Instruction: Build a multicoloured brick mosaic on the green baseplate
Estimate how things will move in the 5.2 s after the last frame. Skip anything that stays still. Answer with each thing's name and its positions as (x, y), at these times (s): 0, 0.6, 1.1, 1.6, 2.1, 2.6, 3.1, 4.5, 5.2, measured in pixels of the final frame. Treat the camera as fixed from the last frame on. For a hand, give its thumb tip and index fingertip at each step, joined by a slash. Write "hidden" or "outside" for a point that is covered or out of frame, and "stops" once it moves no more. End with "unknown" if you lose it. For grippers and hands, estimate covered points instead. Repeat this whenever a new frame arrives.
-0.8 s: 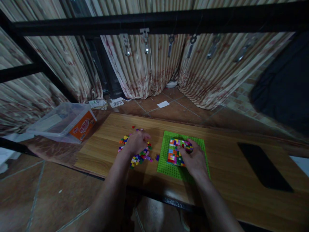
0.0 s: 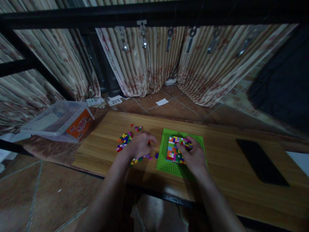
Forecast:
dark blue brick: (156, 155) (156, 150) (157, 143) (169, 138) hidden hidden hidden hidden hidden
left hand: (151, 147)/(156, 146) (154, 151)/(157, 153) (156, 144)/(158, 146) (170, 140)/(172, 139) (172, 141)/(175, 141) (171, 141)/(174, 141) (170, 141)/(173, 142) (146, 143)/(152, 141) (155, 143)/(158, 145)
right hand: (179, 143)/(186, 137) (179, 143)/(185, 137) (179, 143)/(185, 137) (179, 143)/(185, 137) (181, 143)/(185, 137) (182, 142)/(185, 137) (176, 136)/(177, 131) (179, 138)/(181, 135) (179, 138)/(181, 135)

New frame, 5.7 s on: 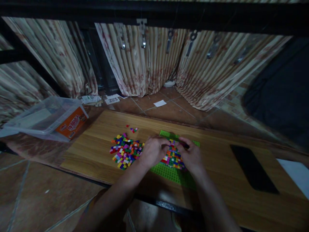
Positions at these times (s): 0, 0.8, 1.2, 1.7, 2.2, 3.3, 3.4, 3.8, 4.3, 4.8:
yellow brick: hidden hidden hidden hidden hidden (166, 141) (159, 137) hidden hidden hidden
left hand: (168, 146)/(172, 146) (166, 145)/(171, 141) (166, 145)/(171, 138) (140, 138)/(146, 137) (143, 146)/(148, 146) (165, 143)/(169, 141) (161, 141)/(164, 140) (160, 142)/(164, 142) (163, 144)/(168, 144) (162, 145)/(167, 144)
right hand: (177, 142)/(178, 138) (173, 143)/(176, 138) (172, 143)/(176, 137) (186, 136)/(186, 135) (183, 138)/(184, 136) (176, 142)/(173, 141) (177, 141)/(174, 140) (169, 143)/(167, 142) stops

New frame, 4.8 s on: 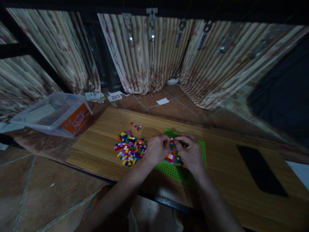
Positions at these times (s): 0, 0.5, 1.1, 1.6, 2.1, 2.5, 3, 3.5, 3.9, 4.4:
right hand: (176, 141)/(174, 140) (174, 142)/(172, 141) (176, 142)/(174, 140) (178, 140)/(179, 137) (176, 140)/(177, 139) stops

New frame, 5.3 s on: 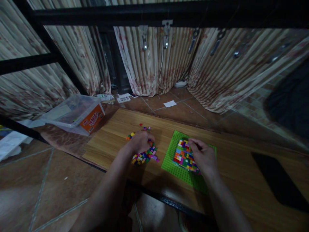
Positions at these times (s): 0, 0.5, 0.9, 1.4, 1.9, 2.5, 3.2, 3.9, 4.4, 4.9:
left hand: (149, 144)/(155, 144) (158, 141)/(162, 142) (177, 145)/(181, 144) (180, 146)/(182, 147) (178, 143)/(180, 145) (176, 142)/(178, 144) (175, 143)/(178, 144) (175, 143)/(179, 145) (164, 135)/(168, 135) (149, 127)/(151, 127)
right hand: (190, 141)/(187, 140) (188, 141)/(186, 140) (188, 141)/(185, 140) (188, 142)/(185, 140) (188, 142)/(184, 140) (186, 143)/(184, 140) (182, 143)/(183, 140) stops

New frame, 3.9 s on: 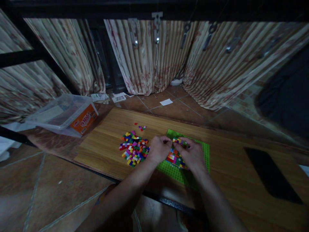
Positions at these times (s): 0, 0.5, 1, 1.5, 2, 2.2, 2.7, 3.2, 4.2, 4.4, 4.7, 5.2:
left hand: (170, 141)/(174, 143) (159, 133)/(163, 134) (144, 126)/(146, 127) (146, 143)/(152, 144) (149, 151)/(155, 151) (150, 152)/(155, 150) (161, 142)/(165, 143) (172, 142)/(178, 142) (172, 143)/(177, 142) (171, 144)/(176, 138) stops
right hand: (176, 143)/(178, 139) (175, 142)/(177, 140) (176, 141)/(177, 140) (176, 141)/(177, 139) (177, 141)/(177, 139) (177, 141)/(177, 139) (183, 137)/(181, 136) (185, 137)/(182, 136) (180, 140)/(178, 137) (177, 141)/(178, 137) stops

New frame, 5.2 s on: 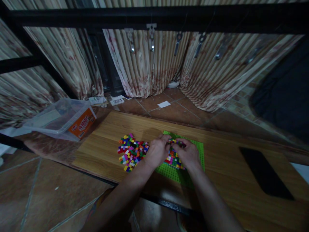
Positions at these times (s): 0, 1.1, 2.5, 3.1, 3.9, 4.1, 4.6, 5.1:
left hand: (168, 146)/(173, 139) (144, 145)/(149, 145) (172, 145)/(173, 147) (169, 148)/(175, 145) (170, 147)/(175, 144) (171, 147)/(176, 145) (171, 147)/(171, 153) (170, 146)/(173, 148)
right hand: (174, 143)/(174, 140) (179, 141)/(178, 139) (195, 136)/(196, 135) (192, 137)/(190, 137) (191, 138)/(189, 137) (190, 138)/(188, 138) (192, 138)/(189, 136) (186, 140)/(183, 139)

